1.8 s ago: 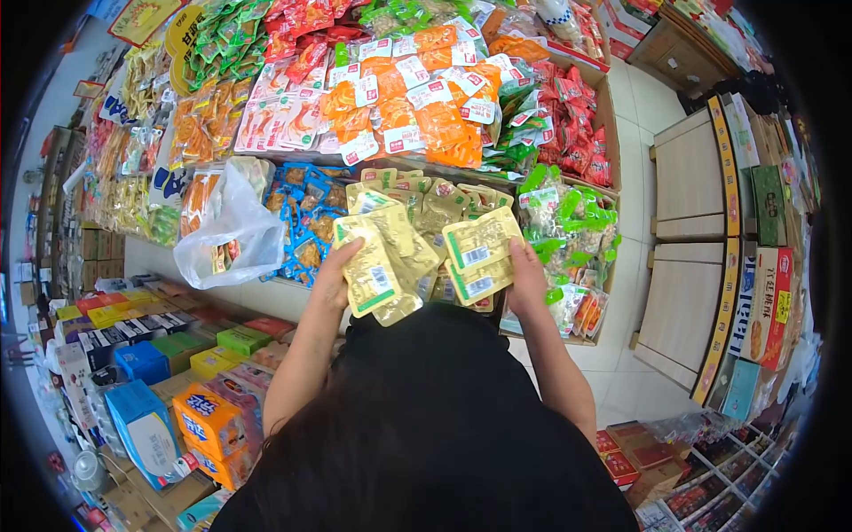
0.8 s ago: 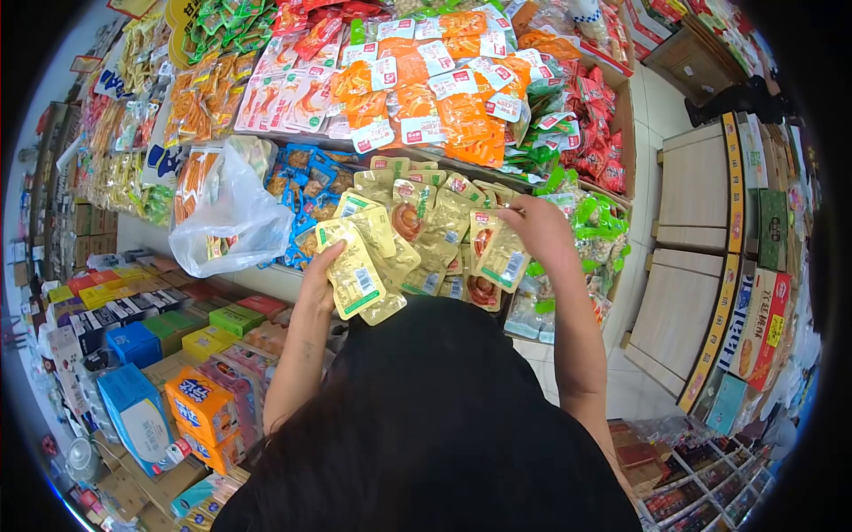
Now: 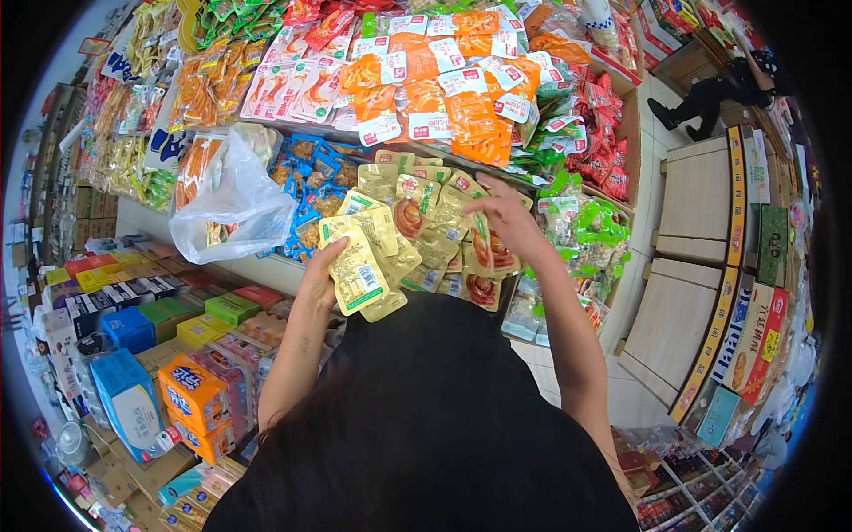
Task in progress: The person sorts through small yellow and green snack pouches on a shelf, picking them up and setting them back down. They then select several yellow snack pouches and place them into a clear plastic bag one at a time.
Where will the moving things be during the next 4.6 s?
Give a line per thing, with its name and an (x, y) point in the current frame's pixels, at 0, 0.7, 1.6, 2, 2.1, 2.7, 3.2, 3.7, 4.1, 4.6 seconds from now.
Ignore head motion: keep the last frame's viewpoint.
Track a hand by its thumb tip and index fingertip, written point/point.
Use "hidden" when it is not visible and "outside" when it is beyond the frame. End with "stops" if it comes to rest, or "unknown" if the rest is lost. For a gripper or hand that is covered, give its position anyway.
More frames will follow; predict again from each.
yellow snack pouch with red picture: (485, 245) (475, 236) (469, 232) (457, 233) (457, 233) (458, 232) (454, 230) (465, 228) (471, 224) (471, 222)
yellow snack pouch with red picture: (503, 250) (505, 247) (509, 234) (501, 229) (502, 228) (488, 239) (482, 243) (495, 238) stops
right hand: (489, 215)/(472, 212) (494, 209)/(491, 197) (527, 226)/(528, 229) (523, 225)/(523, 229) (528, 224)/(530, 227) (484, 226)/(490, 211) (481, 221)/(484, 215) (493, 216)/(496, 212) (499, 209)/(501, 206) (498, 208)/(498, 205)

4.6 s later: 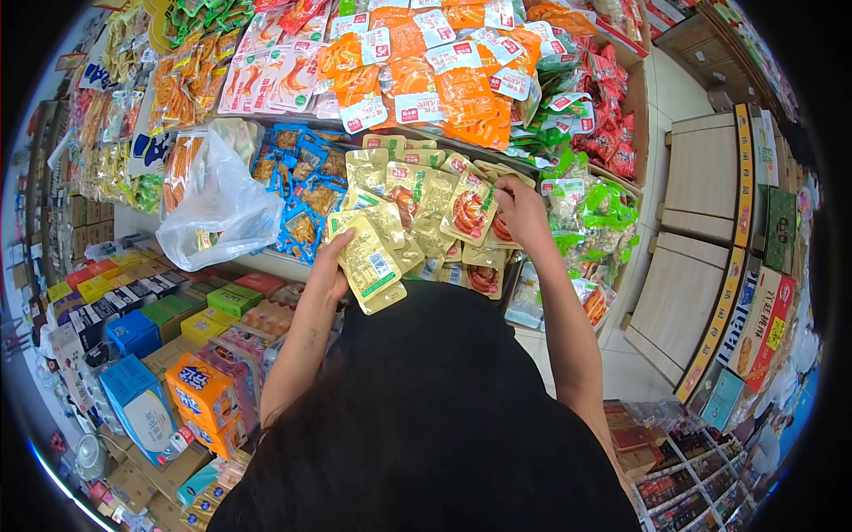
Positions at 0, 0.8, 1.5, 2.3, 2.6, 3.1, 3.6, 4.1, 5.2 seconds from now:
yellow snack pouch with red picture: (470, 207) (472, 215) (474, 218) (475, 224) (474, 223) (474, 220) (474, 222) (474, 222) (477, 233)

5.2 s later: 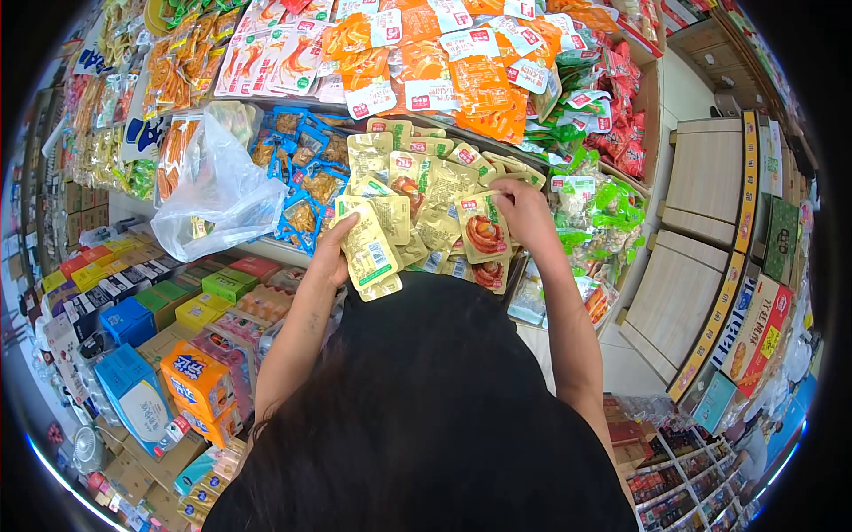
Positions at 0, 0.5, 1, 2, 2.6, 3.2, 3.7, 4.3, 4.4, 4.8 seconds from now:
stack of yellow snack pouches: (369, 241) (368, 240) (367, 241) (367, 239) (366, 239) (366, 238) (366, 235) (369, 238) (368, 238) (387, 249)
yellow snack pouch with red picture: (485, 227) (484, 227) (482, 225) (480, 222) (480, 220) (478, 214) (476, 206) (470, 215) (464, 218) (452, 243)
yellow snack pouch with green stripe: hidden hidden hidden hidden hidden hidden hidden (393, 223) (395, 224) (414, 242)
left hand: (353, 216)/(366, 213) (354, 215)/(366, 212) (353, 214)/(368, 212) (353, 212)/(368, 211) (352, 211)/(368, 210) (350, 210)/(366, 208) (348, 207)/(365, 205) (349, 210)/(367, 207) (348, 210)/(368, 207) (373, 219)/(391, 211)
right hand: (497, 197)/(498, 187) (497, 197)/(500, 189) (494, 196)/(497, 191) (496, 194)/(499, 188) (497, 194)/(501, 188) (495, 191)/(500, 185) (494, 185)/(499, 179) (500, 191)/(505, 180) (496, 198)/(500, 187) (430, 245)/(434, 238)

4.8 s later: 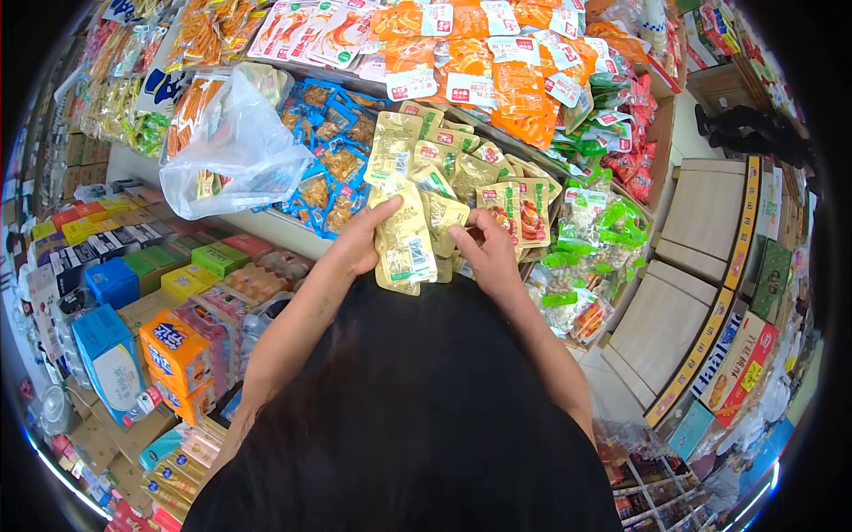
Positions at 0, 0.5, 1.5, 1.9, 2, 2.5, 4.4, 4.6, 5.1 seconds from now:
yellow snack pouch with green stripe: (447, 222) (479, 201) (453, 184) (453, 184) (453, 184) hidden hidden hidden hidden
yellow snack pouch with red picture: hidden hidden hidden (493, 180) (500, 197) (464, 187) stops
left hand: (397, 200)/(413, 196) (389, 212)/(405, 207) (408, 206)/(414, 197) (384, 205)/(394, 199) (378, 204)/(388, 198) (372, 202)/(381, 197) unknown
right hand: (451, 234)/(454, 228) (514, 221)/(517, 224) (442, 249)/(445, 250) (500, 208)/(506, 205) (498, 206)/(504, 198) (465, 229)/(467, 217) (549, 229)/(550, 217) (551, 229)/(552, 216) (544, 229)/(550, 231)

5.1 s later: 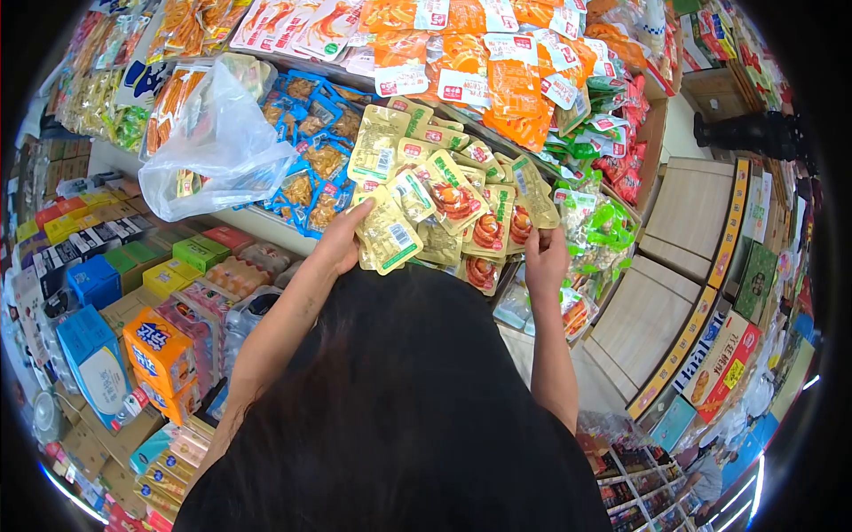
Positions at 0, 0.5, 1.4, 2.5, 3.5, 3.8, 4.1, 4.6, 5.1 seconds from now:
stack of yellow snack pouches: (389, 227) (387, 224) (386, 221) (387, 233) (342, 253) (326, 236) (333, 224) (325, 226) (308, 216)
gold snack pouch with barcode: (535, 193) (533, 193) (532, 205) (502, 208) stops
yellow snack pouch with green stripe: hidden hidden (412, 198) (416, 205) (400, 202) (390, 157) (376, 144) stops
yellow snack pouch with green stripe: hidden hidden hidden hidden (366, 226) (354, 209) (362, 202) (383, 208) (402, 163)
left hand: (370, 200)/(383, 202) (370, 197)/(382, 199) (370, 196)/(383, 198) (370, 207)/(385, 204) (320, 228)/(339, 224) (305, 208)/(325, 206) (315, 195)/(337, 193) (322, 191)/(341, 195) (300, 185)/(318, 184)
right hand: (532, 231)/(538, 232) (529, 228)/(536, 231) (533, 241)/(537, 245) (468, 267)/(461, 264) (431, 210)/(424, 211) (421, 159)/(419, 154) (422, 164)/(432, 146) (392, 200)/(386, 199) (416, 156)/(412, 161)

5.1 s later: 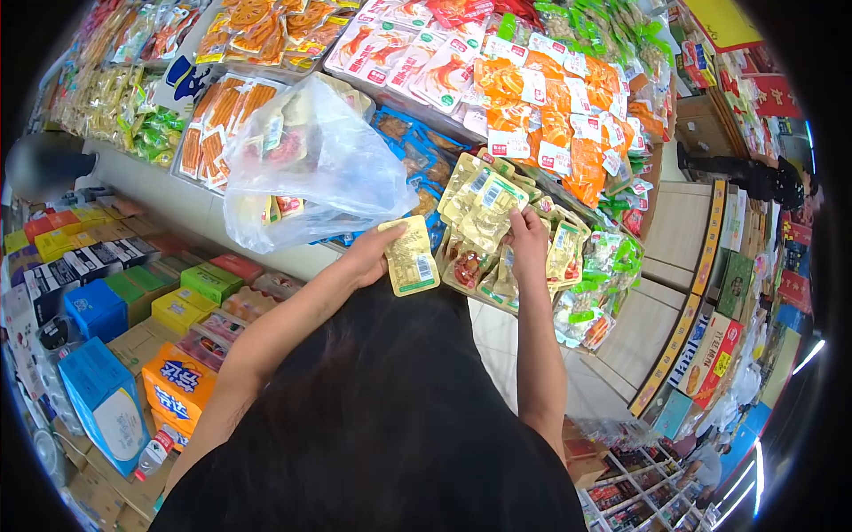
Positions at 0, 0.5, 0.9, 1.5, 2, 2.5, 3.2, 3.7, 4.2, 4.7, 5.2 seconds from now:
stack of yellow snack pouches: (409, 255) (413, 250) (423, 247) (434, 251) (407, 230) (405, 234) (498, 278) stops
yellow snack pouch with green stripe: (491, 211) (482, 198) (482, 198) (482, 198) (482, 198) (482, 198) (482, 198) (481, 192) (470, 172) stops
left hand: (403, 226)/(414, 225) (407, 224)/(417, 226) (411, 223)/(426, 226) (415, 246)/(425, 251) (395, 232)/(402, 232) (393, 237)/(401, 236) (470, 269)/(469, 254) (474, 222)/(460, 181) (473, 201)/(446, 162) stops
right hand: (514, 210)/(507, 213) (500, 216)/(512, 197) (441, 269)/(437, 246) (456, 248)/(452, 246) (479, 243)/(473, 244) (482, 226)/(475, 228) (509, 288)/(506, 292) (508, 295)/(508, 300) (509, 294)/(506, 296) stops

